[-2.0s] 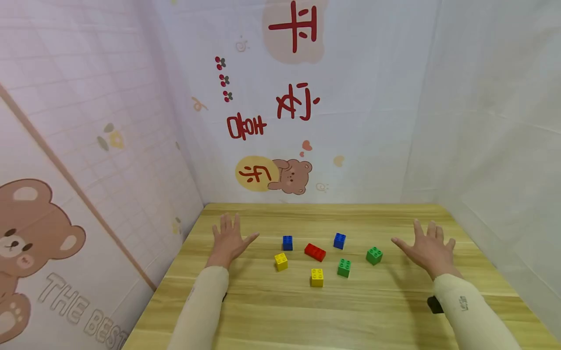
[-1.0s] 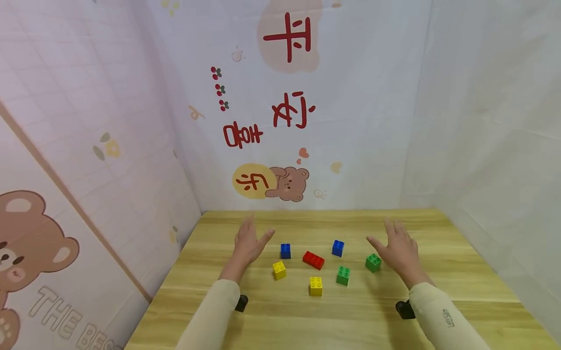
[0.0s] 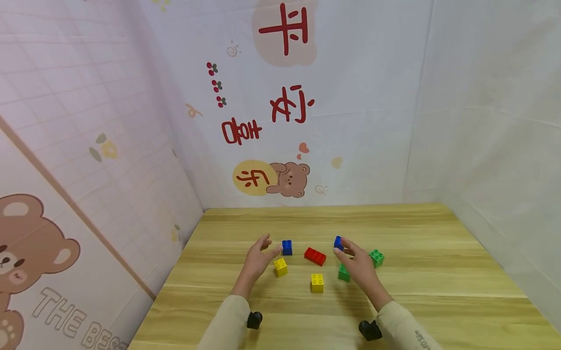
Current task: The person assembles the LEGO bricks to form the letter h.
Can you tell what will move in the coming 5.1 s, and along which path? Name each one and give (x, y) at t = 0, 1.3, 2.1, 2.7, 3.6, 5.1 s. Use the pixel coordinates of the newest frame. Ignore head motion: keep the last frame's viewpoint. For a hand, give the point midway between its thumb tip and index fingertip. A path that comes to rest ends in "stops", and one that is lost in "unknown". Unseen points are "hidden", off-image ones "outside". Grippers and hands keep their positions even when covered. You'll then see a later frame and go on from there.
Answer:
yellow square brick: (280, 266) (280, 266) (280, 265) (280, 266) (277, 259) (302, 262)
left hand: (274, 241) (276, 262) (278, 268) (277, 270) (275, 260) (301, 264)
right hand: (339, 246) (319, 276) (319, 281) (317, 283) stops

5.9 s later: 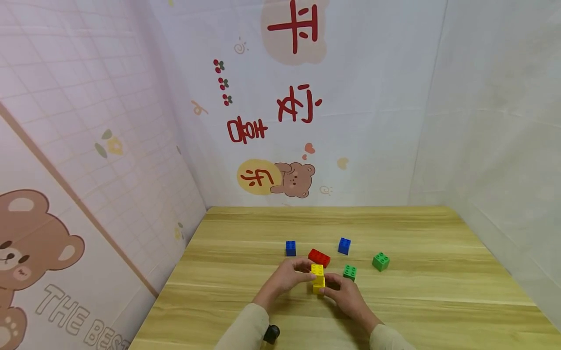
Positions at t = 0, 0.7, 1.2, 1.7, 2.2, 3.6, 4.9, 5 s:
yellow square brick: (317, 273) (319, 276) (319, 276) (320, 276) (320, 277) (314, 274) (266, 261) (265, 260)
yellow square brick: (319, 287) (319, 287) (319, 288) (319, 288) (319, 289) (314, 286) (267, 272) (267, 272)
left hand: (317, 275) (319, 279) (319, 278) (321, 280) (321, 280) (314, 276) (262, 261) (260, 259)
right hand: (320, 286) (320, 286) (320, 286) (321, 287) (321, 287) (322, 284) (341, 263) (343, 262)

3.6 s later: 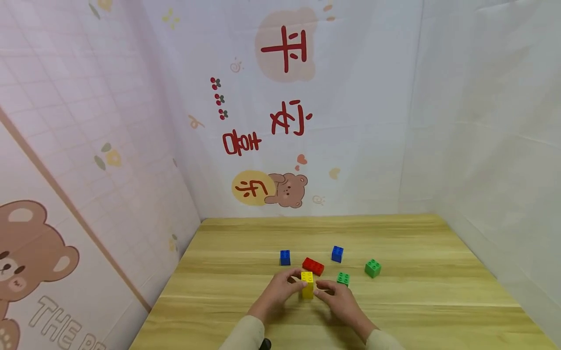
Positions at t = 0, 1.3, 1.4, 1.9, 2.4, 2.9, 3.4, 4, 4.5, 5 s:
yellow square brick: (308, 280) (261, 268) stops
yellow square brick: (308, 293) (262, 280) stops
left hand: (308, 282) (257, 269) (255, 266) (257, 247) (270, 238) (292, 243) (316, 255) (337, 272) (342, 278) (339, 282)
right hand: (315, 289) (333, 268) (336, 267) (348, 259) (372, 254) (380, 260) (380, 265) (376, 266) (375, 268) (370, 272)

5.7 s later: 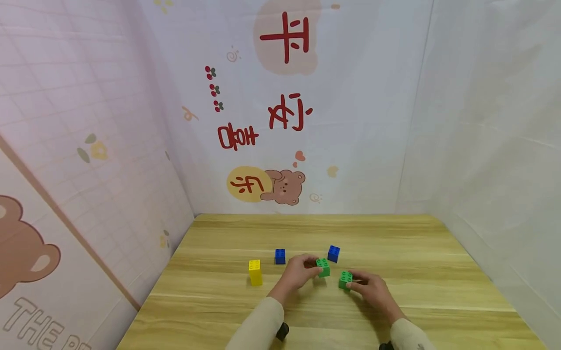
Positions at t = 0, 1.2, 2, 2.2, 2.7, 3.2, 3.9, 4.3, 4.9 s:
green square brick: (323, 267) (334, 270) (338, 274) stops
green square brick: (345, 280) (337, 283) (337, 286) stops
left hand: (323, 268) (334, 270) (340, 275) (340, 275) (341, 276) (340, 275) (337, 276) stops
right hand: (349, 282) (339, 283) stops

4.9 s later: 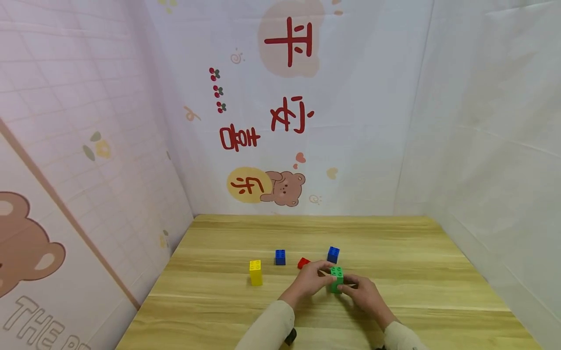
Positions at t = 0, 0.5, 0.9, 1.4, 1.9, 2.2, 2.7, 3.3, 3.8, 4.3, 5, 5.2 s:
green square brick: (337, 275) (334, 276) (333, 277) (331, 278) (326, 279) stops
green square brick: (336, 287) (333, 288) (332, 290) (331, 291) (325, 291) stops
left hand: (339, 277) (337, 277) (336, 279) (333, 280) (328, 280) (324, 280) (323, 277) (309, 258) (287, 247) (258, 248) (253, 262) (254, 264)
right hand: (339, 285) (341, 285) (342, 287) (344, 285) (345, 283) (345, 281) (343, 279) (339, 272) (333, 265) (326, 264) (315, 267) (314, 268)

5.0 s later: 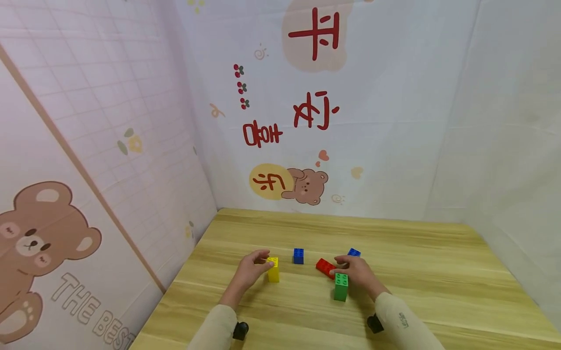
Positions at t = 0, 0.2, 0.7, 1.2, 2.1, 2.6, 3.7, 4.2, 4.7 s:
yellow square brick: (273, 265) (273, 265) (273, 265) (273, 266) (273, 267) (283, 269) (315, 278) (323, 279) (327, 280)
yellow square brick: (273, 277) (273, 277) (273, 277) (274, 278) (273, 279) (283, 281) (314, 291) (322, 292) (325, 293)
long red brick: (326, 267) (326, 267) (328, 268) (331, 268) (345, 255) (348, 261) (347, 269) (341, 269) (337, 272)
left hand: (271, 259) (271, 261) (272, 263) (270, 265) (271, 266) (282, 268) (314, 279) (322, 279) (327, 280)
right hand: (334, 269) (333, 270) (336, 274) (339, 271) (357, 259) (362, 264) (360, 270) (356, 271) (351, 273)

